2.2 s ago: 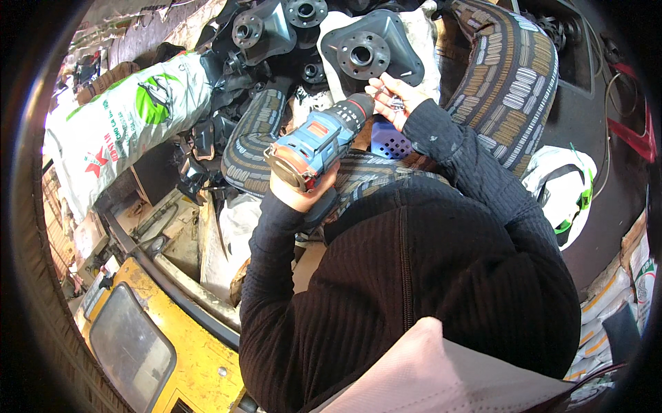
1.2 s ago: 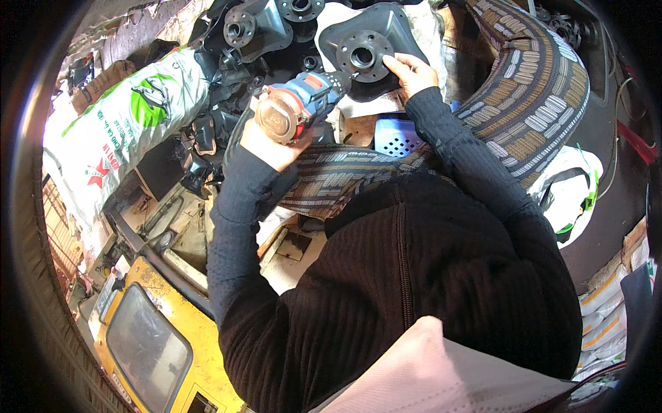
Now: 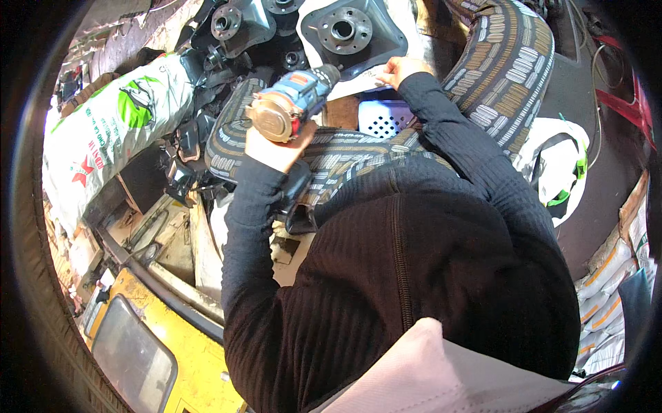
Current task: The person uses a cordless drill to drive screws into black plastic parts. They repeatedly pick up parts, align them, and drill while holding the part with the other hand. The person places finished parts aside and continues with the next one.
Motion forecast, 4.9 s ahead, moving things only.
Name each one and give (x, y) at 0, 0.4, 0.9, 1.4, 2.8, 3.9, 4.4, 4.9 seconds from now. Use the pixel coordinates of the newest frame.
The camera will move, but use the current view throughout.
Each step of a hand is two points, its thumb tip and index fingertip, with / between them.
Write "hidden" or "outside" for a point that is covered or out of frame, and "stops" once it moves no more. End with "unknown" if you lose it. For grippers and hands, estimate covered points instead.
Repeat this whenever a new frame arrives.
blue and red cordless drill: (291, 102) (294, 118) (314, 116) (328, 111) (318, 61) (292, 101) (284, 99) (282, 91)
left hand: (311, 126)/(291, 106) (312, 147)/(288, 118) (335, 135)/(318, 98) (330, 120)/(322, 92) (318, 87)/(327, 50) (311, 136)/(301, 114) (309, 138)/(300, 116) (304, 124)/(294, 101)
right hand: (378, 77)/(390, 71) (376, 69)/(384, 72) (368, 41)/(372, 52) (366, 43)/(368, 52) (363, 60)/(362, 63) (386, 71)/(386, 62) (376, 67)/(372, 59) (373, 58)/(370, 52)

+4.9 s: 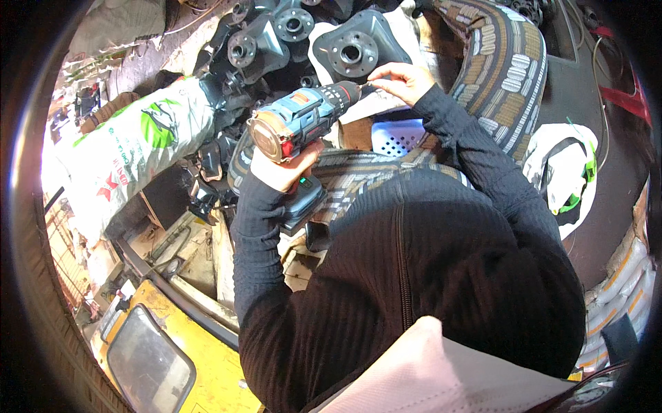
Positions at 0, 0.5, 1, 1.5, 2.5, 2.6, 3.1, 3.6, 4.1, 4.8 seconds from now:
blue and red cordless drill: (297, 119) (299, 60) (305, 60) (309, 47) (348, 184) stops
black square plastic base with round flange: (358, 49) (361, 52) (362, 47) (360, 51) (209, 122) (221, 116) hidden hidden hidden hidden
black square plastic base: hidden hidden hidden hidden hidden hidden (308, 176) (223, 197) (360, 50) (368, 64)
left hand: (318, 148)/(308, 127) (310, 89)/(302, 70) (307, 78)/(304, 58) (316, 79)/(308, 57) (210, 124)/(211, 130) (215, 116)/(217, 125) (297, 167)/(292, 162) (225, 208)/(224, 209) (374, 85)/(387, 48) (350, 107)/(351, 93)
right hand: (379, 82)/(376, 76) (366, 50)/(372, 58) (365, 60)/(368, 68) (363, 54)/(368, 60) (391, 61)/(383, 65) (416, 69)/(406, 71) (415, 75)/(403, 70) (433, 55)/(416, 48) (526, 46)/(530, 41) (540, 19)/(548, 21)

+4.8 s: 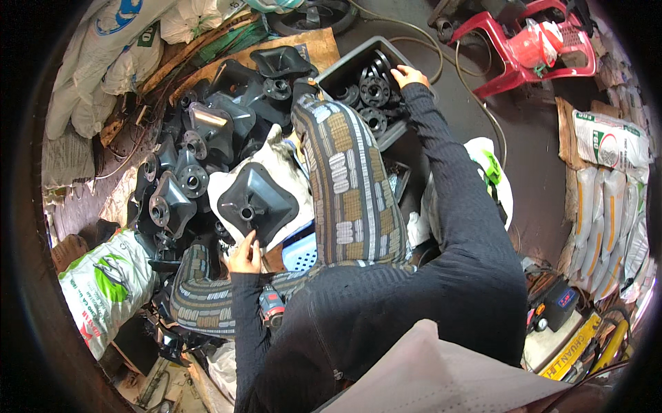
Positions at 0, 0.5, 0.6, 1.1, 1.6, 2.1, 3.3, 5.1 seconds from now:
blue and red cordless drill: (272, 307) (272, 307) (272, 307) (278, 311) (250, 313) (231, 291) (238, 301) (197, 248)
black round flange with holes: (385, 68) (340, 50) (265, 135) (254, 196) (252, 199) (242, 214) stops
left hand: (256, 244)/(252, 232) (238, 259)/(231, 246) (256, 279)/(251, 262) (285, 331)/(256, 301) (267, 322)/(241, 305) (258, 305)/(242, 291) (258, 310)/(237, 286) (215, 259)/(202, 239)
right hand: (390, 75)/(398, 70) (362, 61)/(358, 54) (302, 129)/(291, 120) (258, 190)/(270, 185) (259, 190)/(268, 182) (270, 202)/(257, 203) (267, 222)/(260, 226) (252, 205)/(259, 203)

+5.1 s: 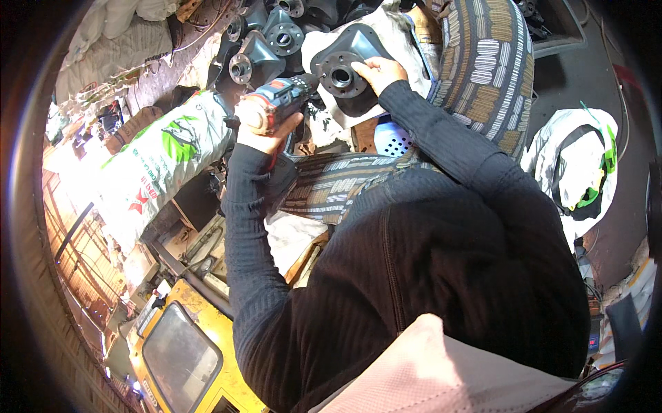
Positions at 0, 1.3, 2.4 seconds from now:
blue and red cordless drill: (275, 103) (309, 143) (292, 147)
handful of small metal screws: hidden (382, 84) (380, 102)
left hand: (295, 118)/(284, 95) (343, 165)/(328, 140) (324, 163)/(314, 142)
right hand: (353, 67)/(362, 68) (382, 60)/(357, 68) (363, 82)/(353, 86)

